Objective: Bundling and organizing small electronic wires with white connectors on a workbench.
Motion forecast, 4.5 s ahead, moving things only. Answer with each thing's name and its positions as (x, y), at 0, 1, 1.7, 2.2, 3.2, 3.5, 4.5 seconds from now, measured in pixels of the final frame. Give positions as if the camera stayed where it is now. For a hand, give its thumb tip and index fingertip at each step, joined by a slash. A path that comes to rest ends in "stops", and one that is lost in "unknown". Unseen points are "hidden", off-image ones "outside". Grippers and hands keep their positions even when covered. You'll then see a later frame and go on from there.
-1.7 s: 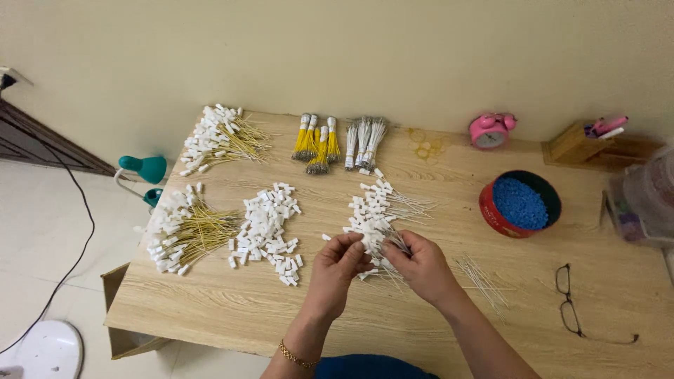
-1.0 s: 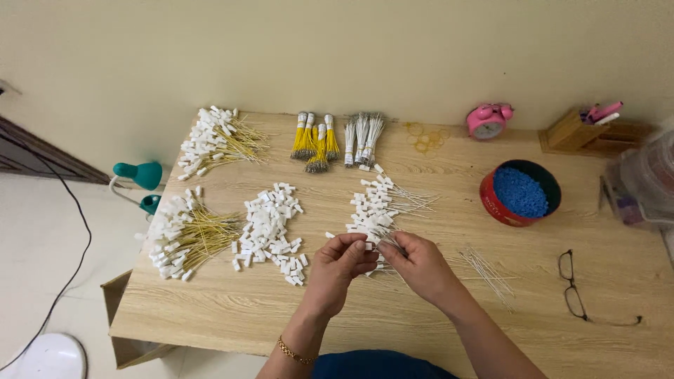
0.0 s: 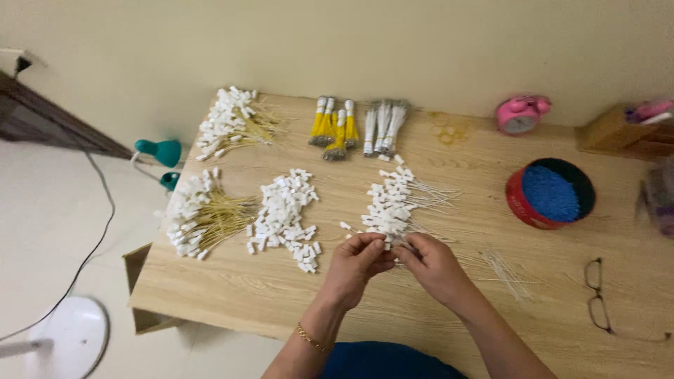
bunch of thin white wires: (406, 246) (415, 224) (421, 230) (422, 230) (407, 238) (403, 243) (425, 219)
small white connectors: hidden (303, 241) (390, 231) (386, 230) (391, 237) (389, 240) hidden
left hand: (378, 242)/(383, 239) (321, 251)/(315, 246) (380, 229)/(386, 224) (377, 233)/(382, 222) (383, 238)/(389, 231) (383, 242)/(387, 237) (359, 230)/(356, 224)
right hand: (397, 250)/(402, 253) (409, 227)/(414, 226) (407, 236)/(402, 231) (408, 236)/(408, 235) (401, 244)/(403, 236) (395, 247)/(400, 245) (421, 219)/(411, 217)

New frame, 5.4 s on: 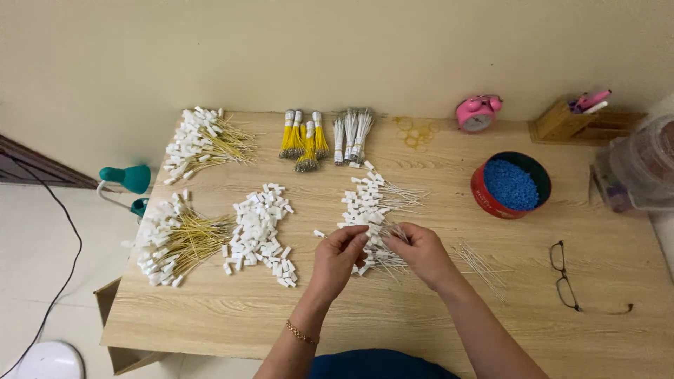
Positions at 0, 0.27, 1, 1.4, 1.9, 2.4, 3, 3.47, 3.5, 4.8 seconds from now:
bunch of thin white wires: (397, 234) (394, 237) (392, 237) (386, 239) (376, 248) (378, 241) (379, 250) (386, 231) (386, 231) (379, 234)
small white connectors: hidden hidden hidden hidden hidden hidden hidden (277, 217) (278, 216) (357, 236)
left hand: (366, 238)/(369, 232) (365, 239)/(370, 235) (358, 240)/(363, 235) (356, 241)/(359, 236) (359, 243)/(361, 242) (354, 241)/(356, 240) (324, 229)/(317, 227) (296, 223)/(287, 218) (297, 223)/(287, 218) (352, 236)/(356, 239)
right hand: (386, 239)/(384, 241) (380, 244)/(379, 238) (380, 241)/(383, 241) (379, 243)/(380, 240) (372, 252)/(375, 244) (368, 244)/(370, 245) (376, 252)/(375, 252) (382, 236)/(378, 226) (382, 236)/(379, 226) (368, 241)/(364, 237)

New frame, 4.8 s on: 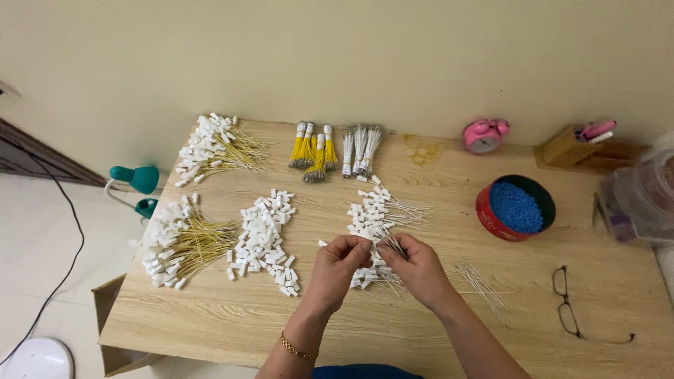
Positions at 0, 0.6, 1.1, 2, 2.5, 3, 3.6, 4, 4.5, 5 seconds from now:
bunch of thin white wires: (393, 244) (407, 245) (403, 247) (391, 250) (385, 250) (382, 257) (400, 235) (397, 240) (388, 244) (392, 244)
left hand: (367, 245)/(370, 248) (362, 246)/(368, 235) (365, 245)/(370, 231) (369, 248)/(363, 240) (367, 249)/(362, 242) (319, 259)/(310, 243) (321, 237)/(321, 232) (365, 238)/(370, 233) (369, 240)/(374, 247) (362, 236)/(368, 241)
right hand: (383, 251)/(378, 247) (392, 251)/(392, 248) (389, 254)/(390, 246) (383, 258)/(389, 248) (381, 258)/(383, 249) (373, 260)/(383, 271) (393, 236)/(390, 234) (386, 245)/(383, 241) (381, 249)/(384, 240) (386, 251)/(389, 245)

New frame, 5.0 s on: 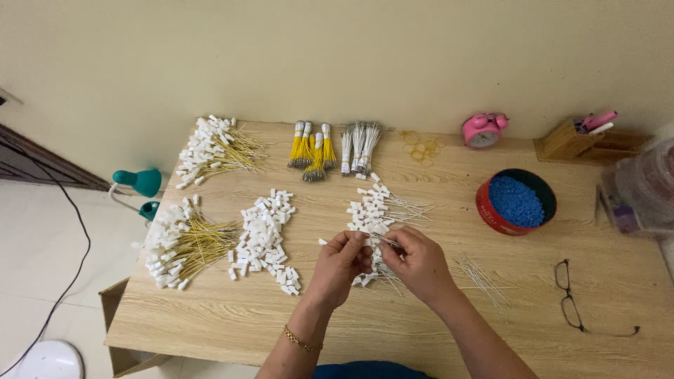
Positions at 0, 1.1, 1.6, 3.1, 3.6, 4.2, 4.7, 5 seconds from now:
small white connectors: hidden hidden hidden hidden (372, 243) (365, 239) (354, 245) (357, 245)
left hand: (358, 234)/(365, 239) (361, 232)/(368, 238) (365, 240)/(368, 245) (330, 245)/(332, 236) (369, 243)/(373, 243) (360, 243)/(365, 227) (362, 251)/(358, 231) (360, 252)/(356, 233)

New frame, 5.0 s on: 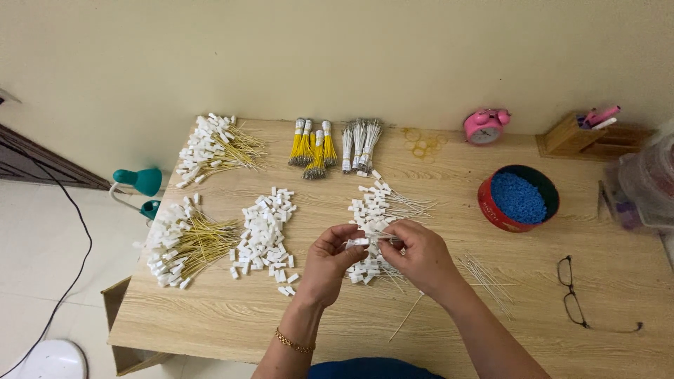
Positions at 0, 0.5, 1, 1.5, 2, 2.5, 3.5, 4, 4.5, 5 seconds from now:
bunch of thin white wires: (389, 236) (387, 240) (389, 246) (424, 284) (409, 252) (385, 241) (392, 244) (386, 245) (380, 248) (377, 249)
single thin white wire: (406, 316) (406, 316) (406, 316) (406, 316) (405, 286) hidden hidden hidden hidden hidden
small white connectors: (358, 242) (363, 243) (369, 247) (364, 240) (341, 253) (350, 245) (356, 244) (356, 245) (363, 248) (363, 249)
left hand: (361, 248)/(357, 230) (362, 249)/(361, 233) (366, 253)/(368, 240) (365, 247)/(365, 234) (337, 255)/(343, 242) (342, 246)/(354, 241) (357, 249)/(357, 241) (354, 252)/(356, 240) (357, 253)/(363, 242) (358, 252)/(365, 243)
right hand: (380, 246)/(384, 240) (379, 248)/(383, 245) (381, 251)/(387, 251) (412, 290)/(429, 296) (399, 259)/(413, 256) (376, 245)/(374, 248) (379, 248)/(377, 244) (378, 248)/(383, 249) (375, 253)/(376, 248) (374, 252)/(377, 254)

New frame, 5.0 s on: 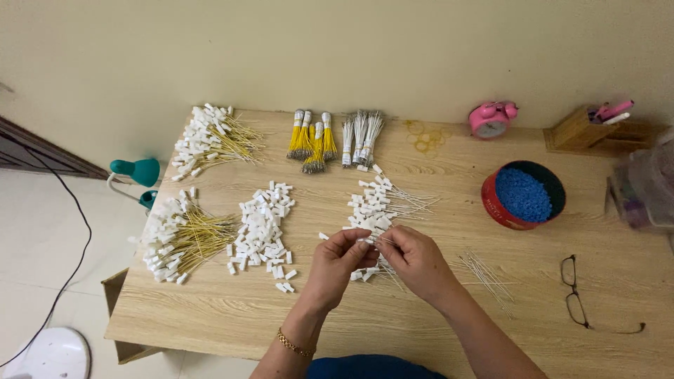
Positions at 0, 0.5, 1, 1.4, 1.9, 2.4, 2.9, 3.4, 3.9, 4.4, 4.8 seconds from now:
bunch of thin white wires: (383, 241) (385, 243) (395, 225) (386, 236) (392, 234) (392, 234) (395, 236) (389, 236) (385, 238) (382, 245) (384, 232)
small white connectors: hidden hidden (303, 249) (367, 232) (373, 233) (365, 232) (366, 233) (368, 235) (369, 238) (368, 244) hidden
left hand: (363, 243)/(370, 234) (322, 247)/(319, 233) (300, 250)/(302, 244) (362, 235)/(363, 229) (363, 234)/(368, 230) (363, 234)/(362, 221) (367, 238)/(365, 224) (363, 237)/(361, 225) (363, 239)/(363, 228) (363, 244)/(363, 236) (299, 272)/(292, 259)
right hand: (379, 245)/(383, 246) (383, 245)/(379, 242) (387, 228)/(387, 229) (377, 241)/(380, 242) (380, 238)/(379, 236) (382, 238)/(385, 237) (385, 241)/(389, 239) (383, 242)/(383, 235) (379, 245)/(379, 238) (376, 250)/(380, 248) (382, 237)/(381, 232)

